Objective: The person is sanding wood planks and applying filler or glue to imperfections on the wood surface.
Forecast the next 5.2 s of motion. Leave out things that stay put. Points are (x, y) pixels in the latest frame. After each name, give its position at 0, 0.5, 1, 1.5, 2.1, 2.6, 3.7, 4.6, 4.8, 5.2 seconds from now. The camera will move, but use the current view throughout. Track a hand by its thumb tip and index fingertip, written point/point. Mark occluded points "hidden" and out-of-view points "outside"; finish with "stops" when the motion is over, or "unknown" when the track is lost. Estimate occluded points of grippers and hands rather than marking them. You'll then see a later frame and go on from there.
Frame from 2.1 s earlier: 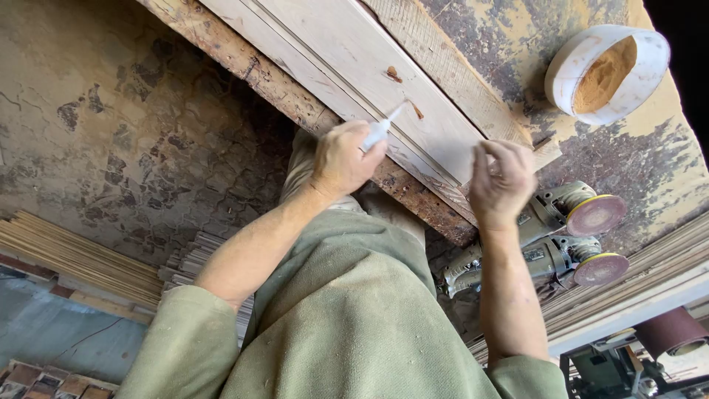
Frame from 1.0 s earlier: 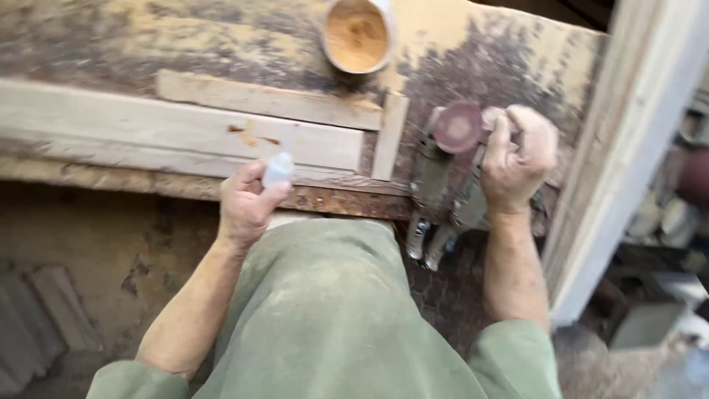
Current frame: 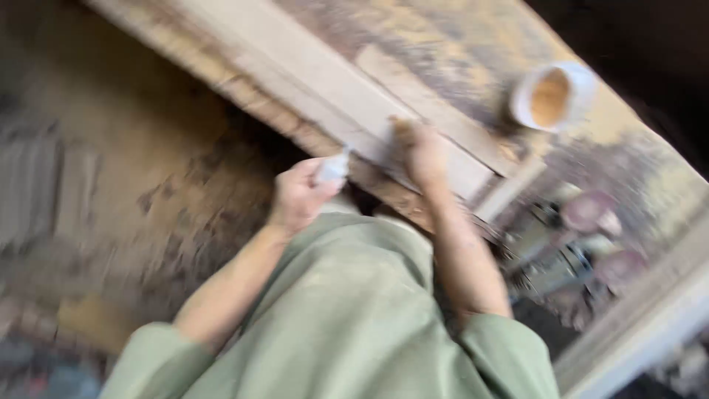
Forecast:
small white glue bottle: (333, 168) (399, 174) (409, 168) (344, 103) (270, 24) (273, 17) (284, 36) (382, 137) (376, 136) (376, 139)
round hand sanding pad: (609, 222) (609, 222) (592, 219) (500, 194) (438, 154) (416, 142) (375, 126) (496, 179) stops
left hand: (342, 186)/(335, 167) (396, 187)/(401, 168) (408, 186)/(415, 159) (343, 119)/(348, 101) (271, 36)/(270, 28) (273, 30)/(268, 22) (283, 50)/(284, 34) (385, 142)/(382, 140) (380, 142)/(377, 136) (380, 144)/(378, 142)
right hand: (408, 135)/(399, 137) (541, 250)/(537, 248) (584, 217)/(618, 216) (502, 199)/(502, 177) (428, 150)/(436, 141) (408, 145)/(413, 127) (362, 122)/(369, 103) (481, 184)/(500, 168) stops

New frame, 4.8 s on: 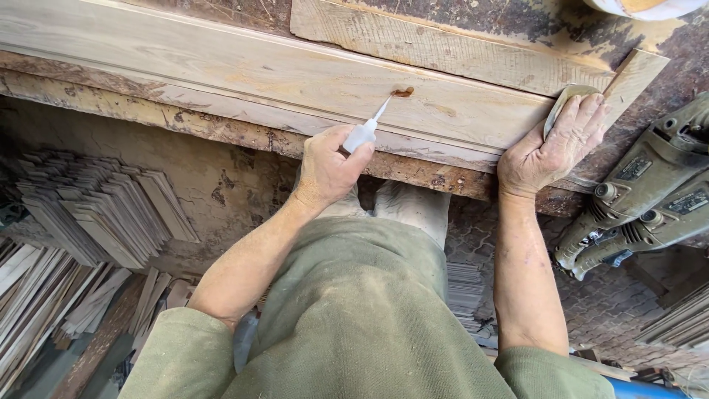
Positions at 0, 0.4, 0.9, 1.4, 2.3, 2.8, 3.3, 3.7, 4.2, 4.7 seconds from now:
small white glue bottle: (359, 137) (361, 138) (405, 146) (400, 145) (131, 24) (141, 27) (133, 28) (136, 30) (304, 124) (362, 133)
round hand sanding pad: (571, 111) (569, 110) (568, 107) (568, 108) (388, 102) (353, 109) (231, 85) (449, 116) (391, 113) (545, 121)
left hand: (365, 145)/(362, 134) (368, 147)/(366, 139) (408, 155)/(397, 161) (403, 150)/(391, 166) (127, 29)/(127, 20) (141, 32)/(139, 24) (141, 42)/(134, 28) (139, 40)/(135, 31) (316, 137)/(308, 117) (363, 141)/(359, 138)
right hand: (543, 125)/(575, 94) (542, 124)/(572, 95) (545, 119)/(573, 92) (543, 119)/(575, 92) (382, 104)/(370, 81) (368, 124)/(340, 91) (264, 112)/(218, 72) (444, 124)/(436, 95) (396, 128)/(378, 98) (518, 141)/(547, 105)

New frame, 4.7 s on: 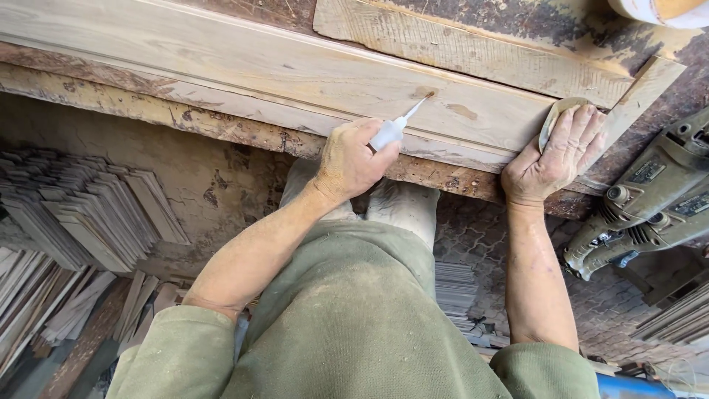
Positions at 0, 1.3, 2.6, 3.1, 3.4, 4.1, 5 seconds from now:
small white glue bottle: (388, 134) (430, 150) (370, 140) (406, 153) (381, 151) (43, 146) outside
round hand sanding pad: (565, 124) (561, 120) (478, 133) (575, 147) (573, 150) (172, 55) hidden
left hand: (390, 142)/(384, 139) (430, 157)/(415, 164) (370, 154)/(374, 128) (406, 163)/(404, 149) (383, 161)/(380, 149) (132, 140)/(124, 129) outside/(2, 75)
right hand: (536, 144)/(568, 108) (535, 138)/(565, 106) (476, 134)/(477, 114) (554, 158)/(582, 132) (551, 164)/(579, 133) (171, 82)/(140, 49) unknown

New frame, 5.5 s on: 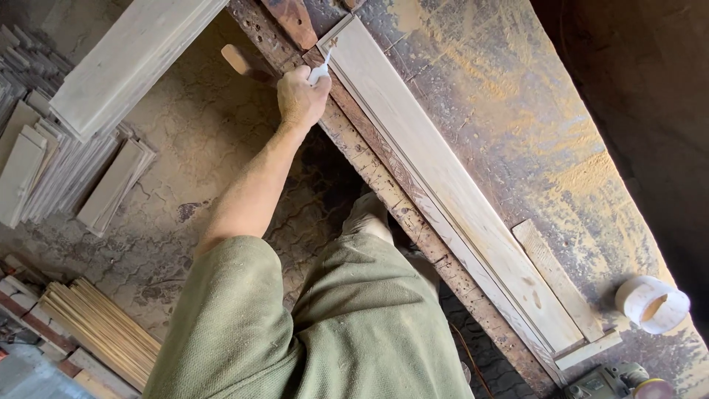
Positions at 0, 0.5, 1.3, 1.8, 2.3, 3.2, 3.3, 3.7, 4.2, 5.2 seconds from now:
small white glue bottle: (318, 74) (318, 70) (420, 190) (651, 325) (653, 320) (657, 311) (657, 311) (657, 311) (657, 311) hidden
round hand sanding pad: hidden hidden (490, 388) outside outside stops
angle grinder with sanding disc: (596, 387) (596, 387) (596, 387) (596, 387) (603, 385) outside (509, 395) (473, 329) (507, 311) (528, 333)
left hand: (323, 76)/(315, 91) (322, 72)/(314, 88) (415, 190)/(410, 191) (648, 325)/(665, 319) (638, 334)/(656, 327) outside (433, 388)/(436, 372) (429, 374)/(414, 350) (490, 338)/(474, 314) (518, 346)/(490, 329)

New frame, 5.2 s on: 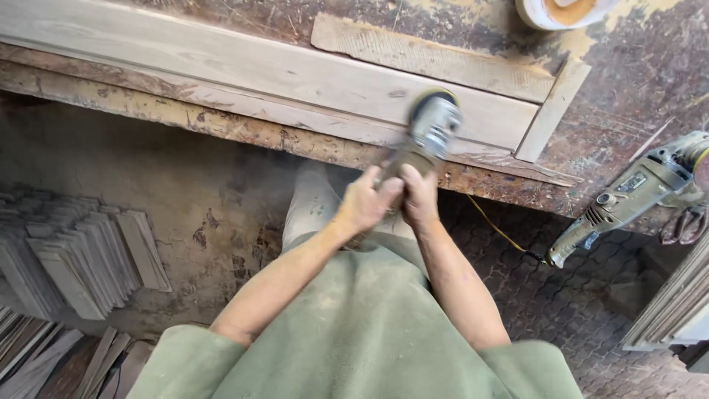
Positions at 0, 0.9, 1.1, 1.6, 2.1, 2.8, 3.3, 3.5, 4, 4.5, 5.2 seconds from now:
angle grinder with sanding disc: (412, 158) (442, 162) (405, 160) (474, 157) (316, 137) (421, 171) (446, 175) (480, 202) (476, 202) (488, 192) (232, 140)
left hand: (407, 181)/(390, 181) (437, 185)/(419, 174) (397, 181)/(389, 174) (476, 177)/(447, 173) (304, 157)/(316, 163) (416, 193)/(395, 184) (435, 193)/(420, 189) (456, 247)/(432, 209) (430, 249)/(407, 218) (482, 206)/(463, 193) (216, 157)/(237, 159)
right hand: (395, 167)/(396, 153) (424, 164)/(427, 154) (393, 168)/(402, 151) (467, 157)/(463, 145) (297, 142)/(313, 129) (405, 176)/(406, 162) (435, 186)/(429, 184) (477, 202)/(473, 190) (472, 205)/(475, 194) (483, 194)/(483, 185) (217, 147)/(233, 133)

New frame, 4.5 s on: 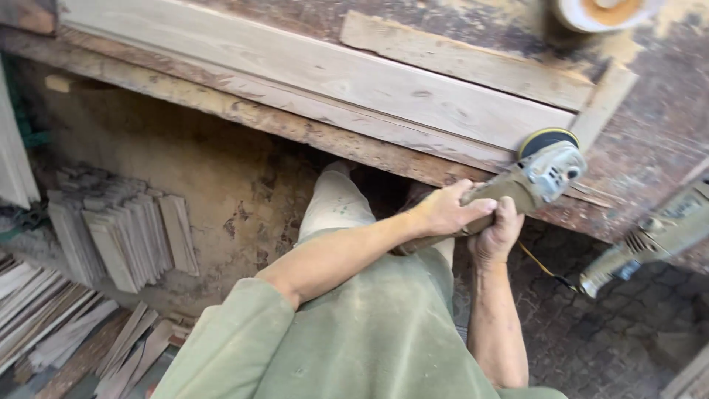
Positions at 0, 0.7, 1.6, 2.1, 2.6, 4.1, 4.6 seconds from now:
angle grinder with sanding disc: (504, 196) (255, 126) (374, 133) (109, 56) (109, 55) (68, 57) (239, 104)
left hand: (496, 209)/(480, 197) (238, 140)/(259, 146) (355, 145)/(355, 149) (85, 69)/(128, 87) (86, 73)/(121, 89) (61, 82)/(96, 91) (200, 113)/(234, 129)
right hand: (499, 197)/(499, 188) (240, 131)/(257, 119) (386, 136)/(372, 133) (100, 64)/(107, 64) (110, 71)/(114, 77) (45, 71)/(54, 56) (250, 103)/(249, 100)

